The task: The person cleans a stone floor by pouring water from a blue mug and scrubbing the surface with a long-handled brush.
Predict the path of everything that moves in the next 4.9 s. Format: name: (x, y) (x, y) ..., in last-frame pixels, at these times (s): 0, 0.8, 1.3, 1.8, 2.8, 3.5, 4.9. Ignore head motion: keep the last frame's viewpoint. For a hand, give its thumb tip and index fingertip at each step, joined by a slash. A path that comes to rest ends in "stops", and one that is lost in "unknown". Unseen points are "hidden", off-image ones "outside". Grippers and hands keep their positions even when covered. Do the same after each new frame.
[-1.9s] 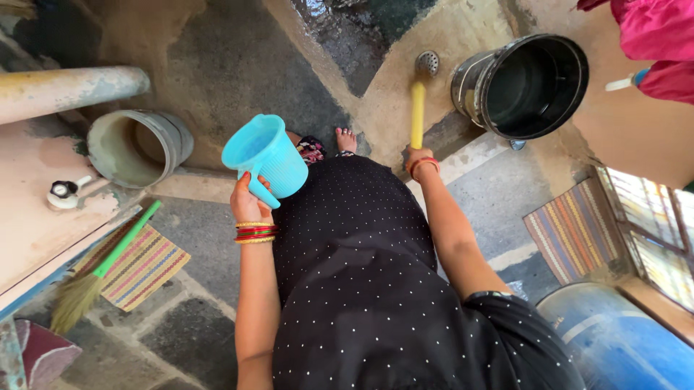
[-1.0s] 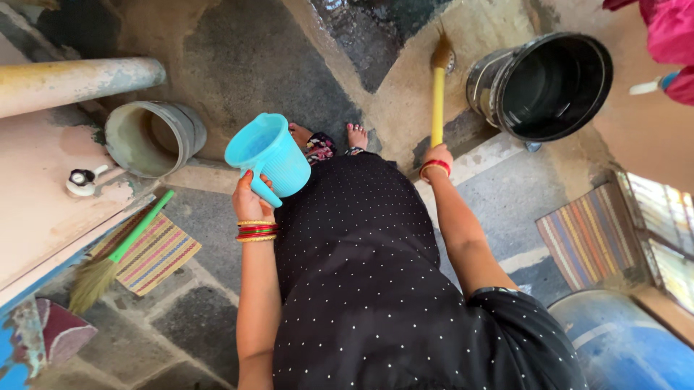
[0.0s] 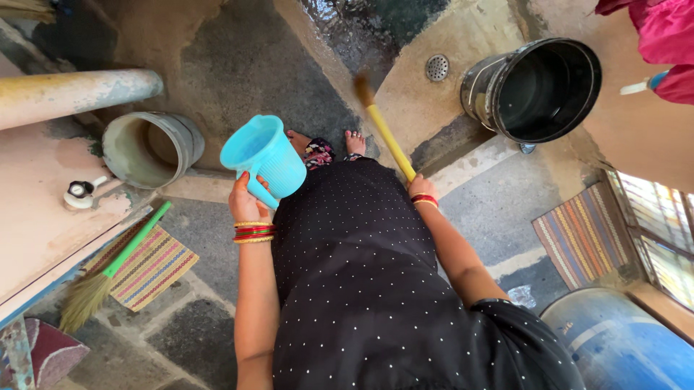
light blue plastic mug: (265, 158) (257, 166) (237, 173) (236, 166) (238, 165) (254, 159) (270, 155)
yellow-handled brush broom: (383, 127) (384, 96) (415, 87) (319, 126) (334, 79) (359, 95) (395, 122)
left hand: (242, 173)/(252, 172) (236, 182)/(245, 181) (219, 192)/(229, 189) (218, 185)/(227, 182) (219, 183)/(229, 180) (233, 177)/(243, 175) (247, 174)/(258, 172)
right hand: (409, 175)/(419, 177) (414, 149)/(428, 150) (421, 139)/(432, 143) (377, 149)/(382, 146) (370, 122)/(380, 123) (390, 144)/(400, 142) (428, 171)/(435, 161)

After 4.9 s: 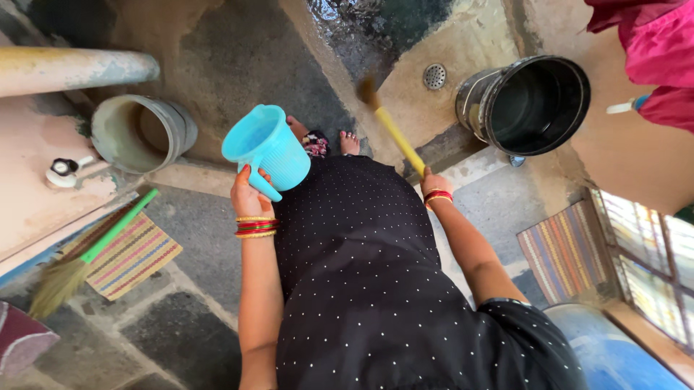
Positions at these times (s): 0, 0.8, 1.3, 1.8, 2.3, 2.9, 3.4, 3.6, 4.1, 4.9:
light blue plastic mug: (267, 149) (255, 140) (232, 145) (230, 154) (231, 165) (229, 178) (233, 176) (230, 176) (239, 174) (253, 148)
yellow-handled brush broom: (390, 127) (323, 110) (421, 71) (317, 89) (419, 47) (349, 52) (345, 46) (307, 71) (400, 14) (349, 79)
left hand: (243, 167)/(254, 166) (234, 158)/(244, 156) (213, 164)/(222, 161) (211, 173)/(221, 171) (215, 186)/(225, 183) (216, 200)/(224, 195) (216, 198)/(226, 195) (215, 199)/(224, 196) (222, 195)/(231, 192) (235, 169)/(244, 167)
right hand: (421, 177)/(427, 167) (377, 148)/(382, 142) (424, 122)/(432, 123) (370, 119)/(375, 114) (408, 94)/(413, 98) (384, 99)/(397, 97) (372, 97)/(380, 98) (362, 87)/(371, 93) (417, 65)/(426, 70) (396, 126)/(406, 115)

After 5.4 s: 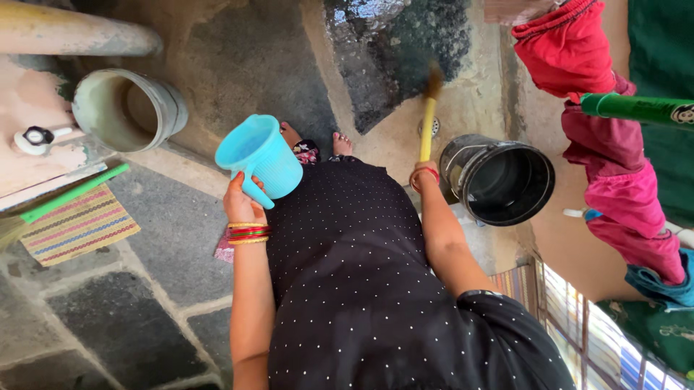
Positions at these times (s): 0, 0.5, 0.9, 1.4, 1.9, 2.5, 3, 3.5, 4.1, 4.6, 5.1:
light blue plastic mug: (259, 158) (265, 152) (263, 152) (282, 138) (293, 135) (305, 128) (302, 128) (306, 126) (320, 122) (315, 125) (310, 129)
yellow-handled brush broom: (429, 114) (362, 124) (430, 134) (371, 150) (409, 157) (408, 227) (373, 144) (424, 204) (375, 112) (460, 159) (401, 108)
left hand: (237, 174)/(245, 172) (243, 167)/(252, 166) (242, 164)/(250, 164) (255, 147)/(263, 148) (270, 133)/(276, 136) (280, 125)/(285, 129) (279, 123)/(282, 124) (282, 122)/(286, 126) (298, 120)/(303, 121) (294, 126)/(299, 128) (287, 134)/(293, 137)
right hand: (414, 162)/(419, 168) (392, 171)/(400, 169) (427, 179)/(435, 184) (396, 197)/(402, 197) (395, 210)/(400, 210) (388, 243)/(386, 248) (367, 196)/(371, 195) (400, 223)/(397, 231) (373, 176)/(378, 178) (437, 183)/(436, 192) (404, 161)/(408, 159)

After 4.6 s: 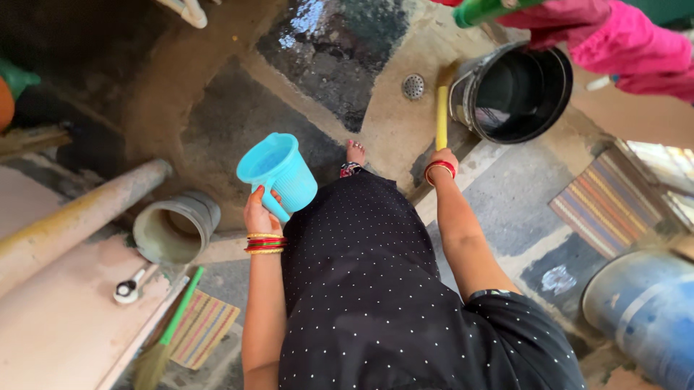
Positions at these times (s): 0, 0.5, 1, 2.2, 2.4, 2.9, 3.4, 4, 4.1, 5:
light blue plastic mug: (276, 174) (275, 180) (271, 164) (253, 141) (247, 139) (247, 140) (239, 139) (245, 146) (247, 144) (257, 159)
yellow-handled brush broom: (441, 108) (356, 101) (425, 80) (340, 43) (307, 56) (423, 24) (330, 29) outside outside (452, 22)
left hand: (258, 188)/(265, 185) (258, 197)/(266, 195) (255, 182)/(263, 179) (238, 158)/(246, 157) (232, 157)/(240, 156) (231, 157)/(240, 156) (224, 158)/(231, 156) (230, 161)/(237, 160) (230, 158)/(238, 157) (241, 174)/(247, 172)
right hand: (433, 145)/(439, 153) (388, 146)/(393, 140) (418, 120)/(428, 122) (378, 97)/(385, 93) (369, 88)/(374, 83) (410, 75)/(419, 77) (392, 69)/(401, 78) (400, 47)/(408, 42) (401, 45)/(409, 43) (426, 49)/(430, 55)

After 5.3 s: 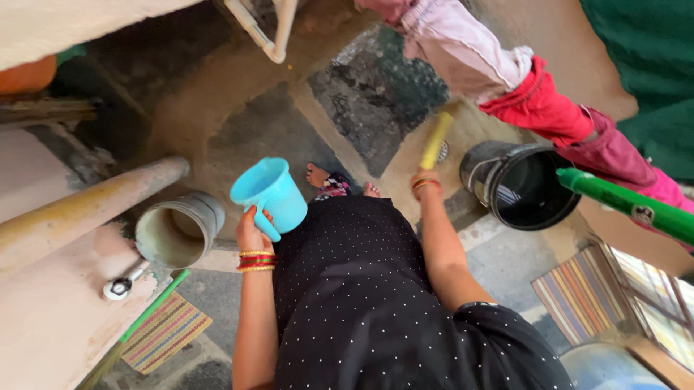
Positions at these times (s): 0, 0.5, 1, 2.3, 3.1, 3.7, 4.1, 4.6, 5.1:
light blue plastic mug: (269, 197) (272, 201) (282, 201) (296, 209) (280, 211) (297, 203) (305, 208) (287, 212) (279, 217)
yellow-handled brush broom: (437, 138) (353, 149) (432, 170) (420, 229) (457, 162) (444, 224) (419, 219) (403, 201) (337, 175)
left hand: (251, 207)/(258, 207) (252, 214)/(260, 214) (261, 210)/(268, 209) (277, 217)/(283, 218) (260, 221)/(267, 220) (275, 214)/(281, 213) (282, 217)/(289, 215) (266, 223)/(273, 222) (261, 229)/(269, 227)
right hand: (413, 171)/(417, 176) (388, 185)/(393, 179) (416, 204)/(421, 208) (406, 241)/(403, 245) (442, 191)/(446, 186) (433, 269)/(438, 272) (404, 228)/(403, 233) (392, 226)/(394, 230) (356, 227)/(357, 221)

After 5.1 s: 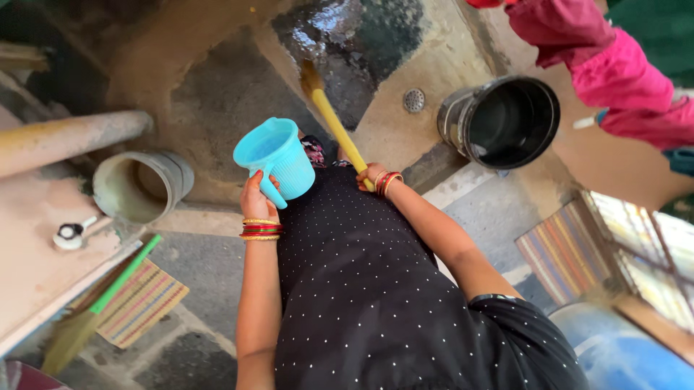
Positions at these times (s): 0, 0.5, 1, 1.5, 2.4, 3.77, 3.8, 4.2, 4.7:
light blue plastic mug: (275, 160) (238, 181) (202, 201) (177, 226) (183, 242) (142, 190) (143, 189) (50, 189) (21, 209)
yellow-handled brush broom: (332, 119) (353, 125) (267, 116) (310, 109) (296, 105) (261, 60) (273, 56) (283, 34) outside
left hand: (257, 173)/(264, 171) (222, 198)/(230, 194) (184, 219)/(194, 215) (164, 244)/(175, 239) (172, 264)/(182, 257) (156, 221)/(178, 227) (153, 222)/(174, 227) (90, 211)/(98, 221) (44, 245)/(17, 254)
right hand: (354, 175)/(354, 169) (367, 143)/(368, 149) (286, 165)/(289, 164) (304, 142)/(304, 142) (294, 130)/(298, 137) (285, 56)/(287, 58) (287, 56)/(288, 56) (275, 19)/(276, 32) outside

